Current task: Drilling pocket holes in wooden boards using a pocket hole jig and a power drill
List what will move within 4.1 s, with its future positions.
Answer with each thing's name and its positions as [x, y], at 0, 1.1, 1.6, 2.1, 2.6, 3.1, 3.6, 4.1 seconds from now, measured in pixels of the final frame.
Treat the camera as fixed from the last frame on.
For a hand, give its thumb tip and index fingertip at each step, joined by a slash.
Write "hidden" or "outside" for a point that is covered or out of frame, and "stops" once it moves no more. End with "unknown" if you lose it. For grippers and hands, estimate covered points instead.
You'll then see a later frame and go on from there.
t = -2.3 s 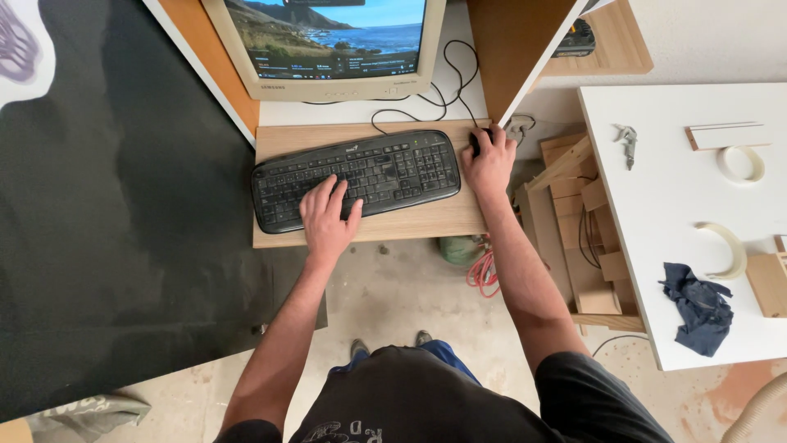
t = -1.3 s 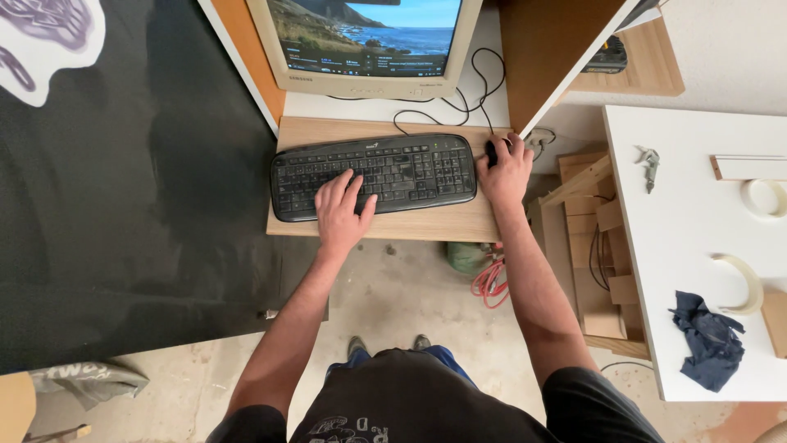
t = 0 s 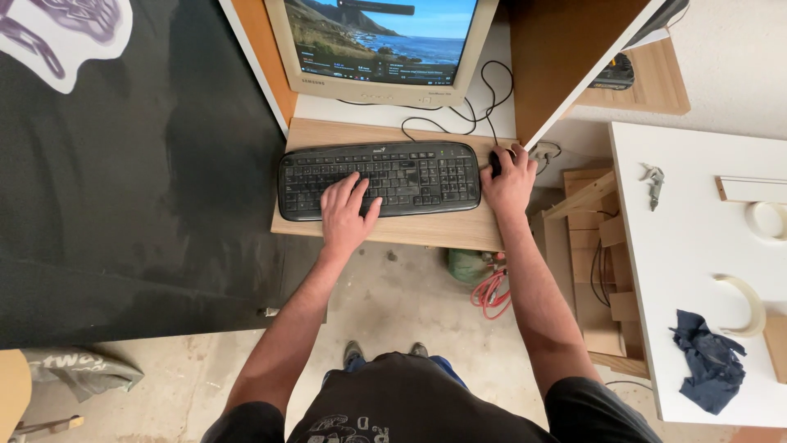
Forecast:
left hand: [379, 198]/[366, 181] [454, 320]/[456, 318] unknown
right hand: [489, 168]/[495, 148] [499, 275]/[503, 269] outside outside outside outside outside outside

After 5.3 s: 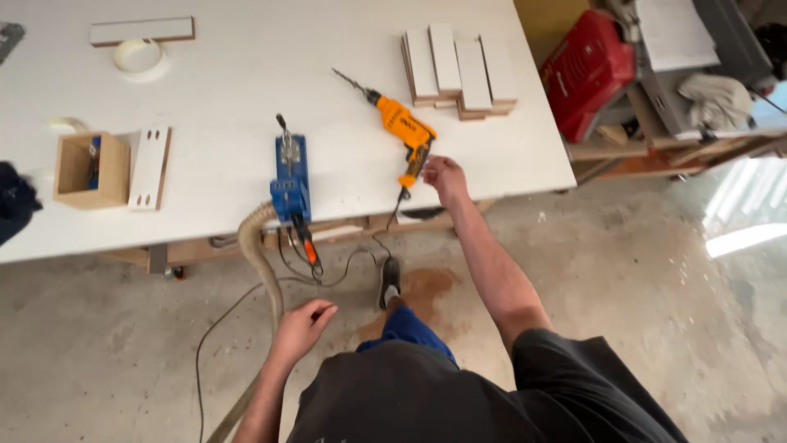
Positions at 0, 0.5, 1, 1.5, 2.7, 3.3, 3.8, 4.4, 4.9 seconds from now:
white laminated board: [421, 64] [423, 53] [411, 51] [242, 93] [220, 89] [225, 114] [242, 85] [242, 110] [220, 122]
left hand: [335, 315]/[335, 314] [340, 220]/[341, 222] [333, 190]/[332, 194] [252, 114]/[256, 101] [247, 141]/[245, 136] [235, 126]/[238, 119] [225, 122]/[244, 119] [257, 152]/[258, 144] [244, 166]/[245, 157]
right hand: [429, 164]/[429, 170] [427, 88]/[422, 103] [417, 105]/[420, 105] [306, 174]/[304, 170] [266, 155]/[266, 148] [271, 132]/[248, 108] [271, 117]/[275, 123] [266, 141]/[272, 136] [303, 170]/[306, 170]

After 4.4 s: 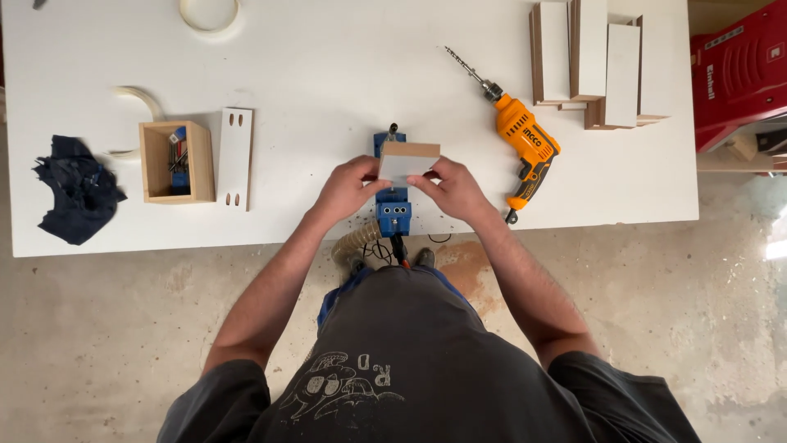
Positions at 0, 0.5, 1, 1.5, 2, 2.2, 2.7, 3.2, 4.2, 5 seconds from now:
white laminated board: [407, 162] [364, 160] [363, 152] [401, 167] [402, 190] [402, 190] [398, 192] stops
left hand: [389, 181]/[388, 168] [362, 183]/[362, 171] [358, 184]/[361, 169] [383, 193]/[386, 181] [390, 212]/[388, 190] [393, 224]/[387, 192] [396, 211]/[384, 196] [395, 221]/[384, 195] [395, 234]/[385, 191] [396, 219]/[389, 191]
right hand: [409, 177]/[413, 168] [420, 185]/[420, 182] [393, 192]/[410, 201] [416, 195]/[405, 176] [410, 213]/[404, 189] [403, 218]/[405, 193] [399, 213]/[407, 203] [398, 213]/[406, 204] [415, 194]/[408, 172] [384, 132]/[384, 121]

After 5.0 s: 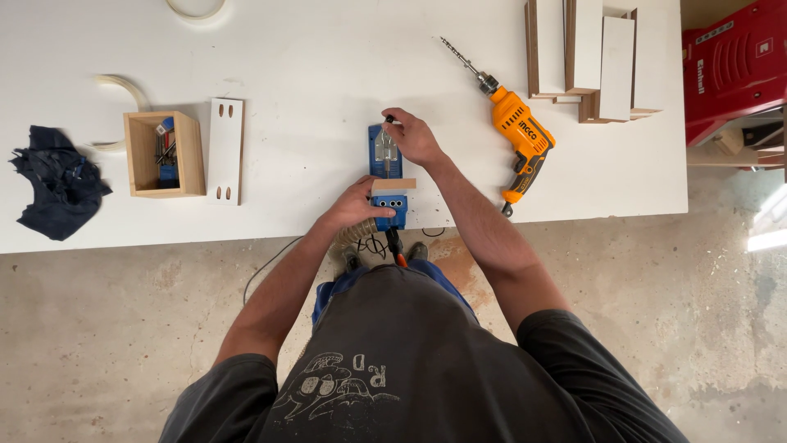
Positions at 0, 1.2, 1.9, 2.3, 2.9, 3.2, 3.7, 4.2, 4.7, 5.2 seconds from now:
orange power drill: [520, 124] [520, 124] [521, 120] [575, 208] [491, 331] [469, 309] [458, 305] [439, 285] [424, 282] [419, 271]
left hand: [394, 214]/[387, 185] [395, 216]/[385, 189] [400, 215]/[377, 188] [393, 241]/[374, 192] stops
right hand: [383, 125]/[382, 113] [446, 145]/[462, 132] [536, 149]/[519, 155] [582, 261]/[562, 249] [506, 403]/[505, 405] [486, 381]/[486, 377] [471, 377]/[482, 394] [472, 360]/[490, 365] [453, 356]/[477, 369] [451, 343]/[475, 360]

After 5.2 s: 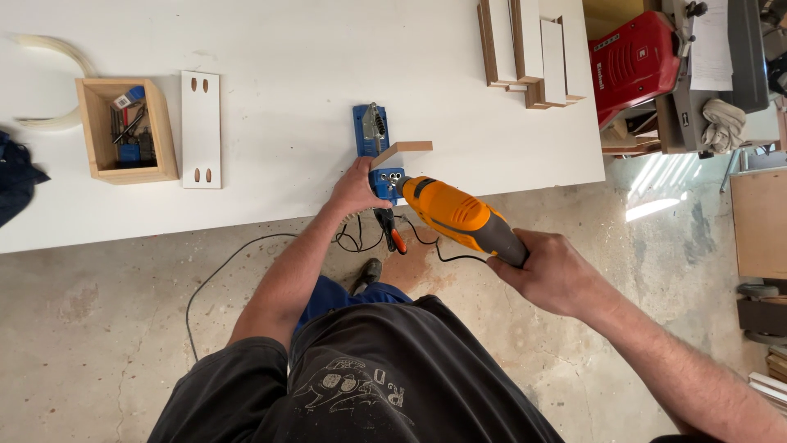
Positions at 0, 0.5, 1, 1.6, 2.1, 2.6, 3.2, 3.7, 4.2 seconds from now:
orange power drill: [455, 212] [456, 205] [446, 200] [438, 198] [435, 194] [480, 211] [492, 212] [487, 206] [479, 204]
right hand: [496, 266]/[519, 276] [497, 260]/[518, 267] [483, 256]/[502, 256] [478, 253]/[494, 250] [481, 239]/[486, 228] [543, 263]/[537, 247] [546, 265]/[545, 255] [540, 258]/[541, 248] [534, 257]/[534, 239]

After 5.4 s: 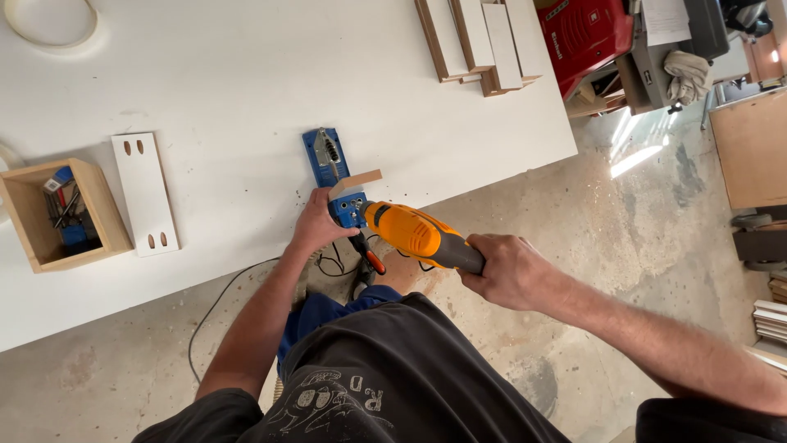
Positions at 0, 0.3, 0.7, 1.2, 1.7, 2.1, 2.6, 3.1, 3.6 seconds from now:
orange power drill: [411, 231] [405, 228] [401, 224] [410, 235] [545, 232] [474, 147] [436, 109] [433, 109] [441, 109]
left hand: [359, 232]/[334, 194] [359, 231]/[334, 192] [357, 232]/[334, 192] [359, 236]/[334, 196] [358, 233]/[330, 191] [355, 209]/[331, 189] [349, 197]/[338, 189] [349, 198]/[339, 187] [339, 199]/[336, 188]
right hand: [466, 276]/[475, 266] [461, 275]/[471, 263] [454, 269]/[461, 257] [477, 264]/[470, 242] [580, 283]/[577, 272] [482, 181]/[472, 176] [449, 141]/[438, 137] [444, 136]/[446, 153] [337, 166]/[335, 137]

